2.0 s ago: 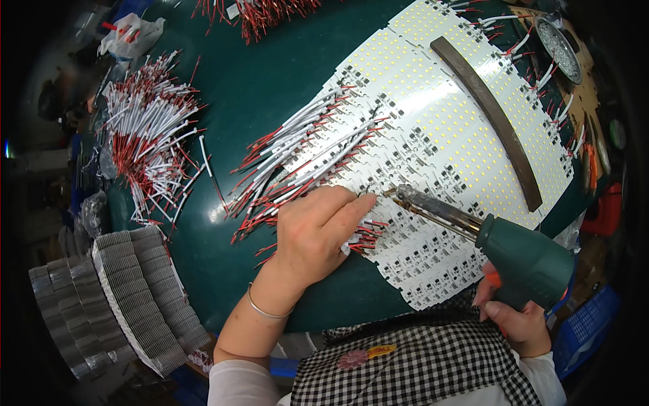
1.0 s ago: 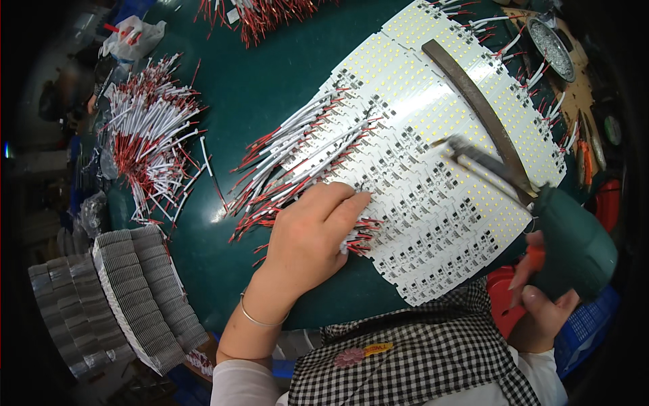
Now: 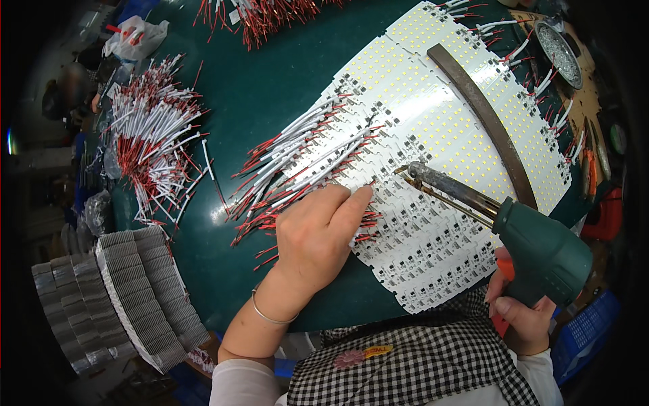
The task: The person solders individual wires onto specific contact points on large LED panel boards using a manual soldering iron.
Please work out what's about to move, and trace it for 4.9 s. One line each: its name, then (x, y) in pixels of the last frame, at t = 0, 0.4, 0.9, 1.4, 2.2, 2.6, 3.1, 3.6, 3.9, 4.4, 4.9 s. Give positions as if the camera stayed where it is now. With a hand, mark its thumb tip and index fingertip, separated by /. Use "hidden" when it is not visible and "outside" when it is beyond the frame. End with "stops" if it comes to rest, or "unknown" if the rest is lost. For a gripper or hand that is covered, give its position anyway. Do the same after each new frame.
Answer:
green soldering gun: (527, 238) (516, 238) (496, 235) (530, 227) (506, 246) (496, 254) (505, 251) (534, 236) (557, 239) (571, 234) (532, 237)
small bundle of red and white wires: (327, 231) (326, 227) (324, 227) (325, 226) (318, 215) (318, 219) (319, 221) (320, 220) (318, 223) (317, 220) (335, 225)
left hand: (345, 210)/(365, 190) (340, 216)/(365, 192) (340, 216)/(364, 191) (338, 212)/(362, 189) (328, 212)/(370, 193) (328, 217)/(367, 195) (329, 216)/(366, 196) (328, 217)/(367, 196) (328, 219)/(366, 195) (330, 210)/(341, 176) (347, 214)/(370, 181)
right hand: (493, 304)/(507, 243) (487, 307)/(497, 247) (479, 295)/(480, 259) (500, 300)/(506, 238) (482, 318)/(484, 266) (477, 311)/(479, 264) (481, 310)/(487, 255) (501, 305)/(509, 245) (517, 305)/(529, 240) (535, 301)/(550, 234) (501, 304)/(515, 243)

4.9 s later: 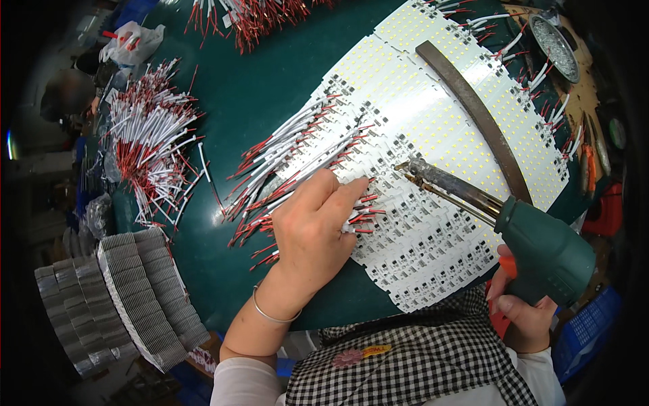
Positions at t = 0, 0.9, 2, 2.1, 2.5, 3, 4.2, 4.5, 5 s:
green soldering gun: (527, 235) (500, 230) (495, 232) (510, 230) (528, 235) (509, 249) (563, 230) (549, 231) (529, 229)
small bundle of red and white wires: (327, 225) (326, 229) (328, 230) (328, 230) (329, 229) (326, 231) (299, 204) (325, 217) (330, 218)
left hand: (339, 215)/(360, 182) (344, 217)/(363, 184) (347, 218)/(367, 184) (345, 216)/(370, 182) (343, 215)/(365, 182) (346, 215)/(370, 191) (317, 187)/(315, 172) (345, 200)/(368, 174) (349, 204)/(372, 173)
right hand: (495, 304)/(510, 241) (483, 292)/(487, 231) (478, 297)/(480, 244) (477, 301)/(483, 246) (497, 299)/(502, 246) (482, 312)/(487, 264) (521, 302)/(531, 238) (512, 299)/(524, 235) (499, 297)/(504, 239)

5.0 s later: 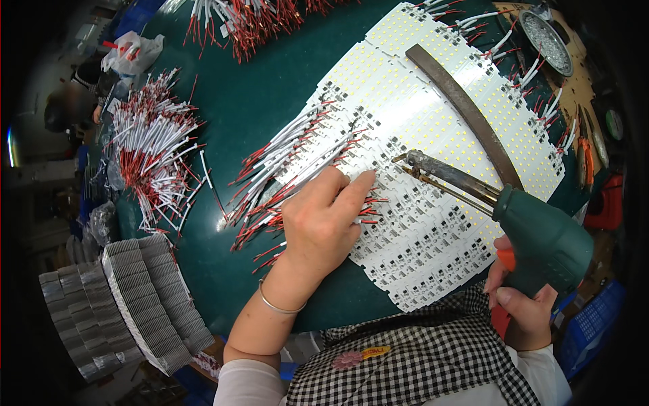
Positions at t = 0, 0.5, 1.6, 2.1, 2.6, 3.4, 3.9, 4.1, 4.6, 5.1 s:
green soldering gun: (526, 224) (511, 222) (496, 226) (523, 224) (521, 241) (534, 228) (559, 227) (546, 229) (545, 223) (537, 217)
small bundle of red and white wires: (329, 220) (327, 223) (330, 222) (330, 222) (328, 219) (328, 220) (316, 210) (331, 210) (337, 214) (341, 214)
left hand: (346, 206)/(368, 175) (345, 203)/(368, 174) (347, 205)/(370, 174) (347, 207)/(369, 174) (346, 203)/(372, 181) (353, 203)/(373, 182) (327, 182)/(324, 173) (356, 179)/(351, 171) (340, 202)/(365, 168) (348, 202)/(377, 165)
right hand: (498, 293)/(502, 236) (485, 296)/(492, 238) (479, 285)/(480, 245) (493, 290)/(495, 237) (490, 302)/(498, 250) (497, 298)/(505, 236) (519, 294)/(530, 235) (513, 292)/(522, 234) (508, 293)/(519, 229) (506, 288)/(513, 226)

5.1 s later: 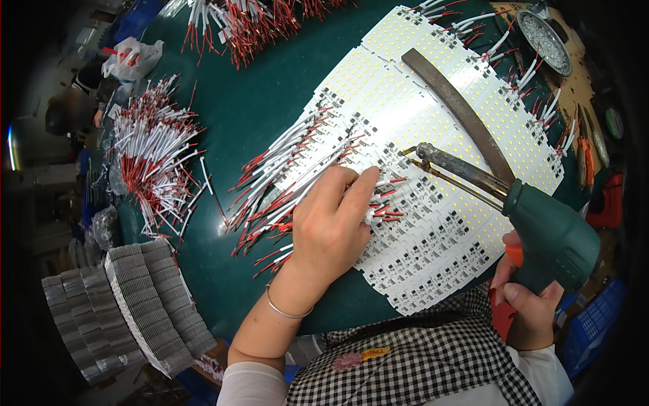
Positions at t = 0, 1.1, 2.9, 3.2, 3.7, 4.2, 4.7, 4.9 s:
green soldering gun: (535, 220) (514, 224) (530, 215) (537, 229) (513, 244) (532, 235) (574, 223) (555, 223)
small bundle of red and white wires: (340, 219) (340, 225) (340, 223) (338, 221) (338, 226) (340, 226) (318, 204) (330, 213)
left hand: (346, 208)/(375, 170) (355, 204)/(372, 176) (352, 205)/(374, 175) (352, 203)/(374, 174) (357, 204)/(380, 181) (360, 208)/(379, 181) (340, 176)/(348, 165) (343, 199)/(369, 165)
right hand: (504, 291)/(511, 230) (488, 295)/(492, 243) (502, 287)/(502, 229) (504, 295)/(510, 237) (487, 302)/(492, 253) (495, 301)/(507, 245) (534, 294)/(543, 233) (516, 293)/(525, 230)

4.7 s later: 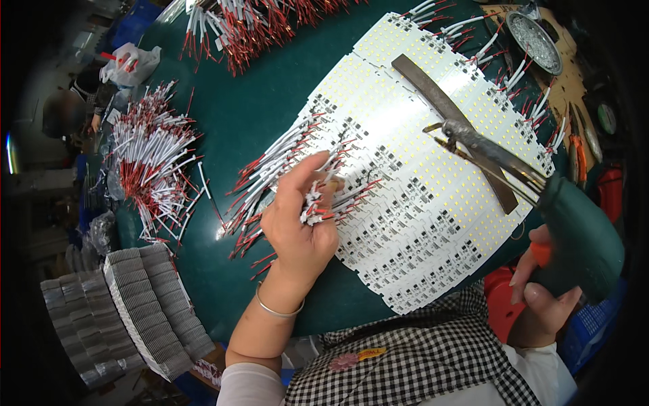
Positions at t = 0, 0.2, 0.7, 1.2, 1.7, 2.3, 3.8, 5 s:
green soldering gun: (566, 217) (546, 218) (527, 220) (524, 219) (507, 217) (511, 213) (504, 235) hidden
small bundle of red and white wires: (312, 205) (324, 214) (331, 218) (331, 217) (330, 217) (332, 218) (327, 214) (301, 218)
left hand: (334, 178)/(341, 167) (337, 200)/(361, 167) (339, 205)/(371, 166) (340, 204)/(370, 166) (339, 204)/(371, 167) (341, 206)/(373, 167) (338, 205)/(377, 174) (307, 210)/(332, 172)
right hand: (528, 288)/(535, 229) (510, 288)/(517, 227) (496, 290)/(503, 232) (494, 287)/(501, 232) (485, 283)/(487, 231) (484, 287)/(488, 233) (483, 296)/(482, 250) (618, 173)/(608, 132)

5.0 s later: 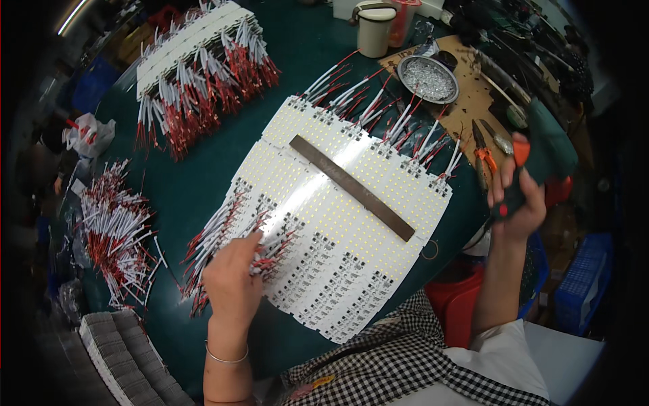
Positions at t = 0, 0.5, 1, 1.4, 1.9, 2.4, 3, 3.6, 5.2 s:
green soldering gun: (542, 147) (546, 161) (434, 287) (419, 297) (415, 297) (398, 303) (398, 301) (416, 299) (432, 283)
small bundle of red and white wires: (241, 270) (256, 322) (260, 328) (265, 325) (265, 323) (266, 324) (266, 324) (264, 323) (242, 326)
left hand: (246, 264)/(258, 233) (260, 313)/(260, 294) (269, 318)/(274, 304) (279, 319)/(279, 304) (277, 316)/(278, 300) (279, 318)/(281, 300) (279, 318)/(281, 300) (272, 321)/(281, 301) (254, 315)/(251, 304)
right hand: (522, 168)/(510, 135) (527, 203)/(527, 157) (420, 338)/(419, 287) (408, 347)/(402, 306) (405, 347)/(395, 310) (396, 344)/(382, 324) (395, 343)/(387, 320) (400, 347)/(402, 307) (416, 341)/(410, 298)

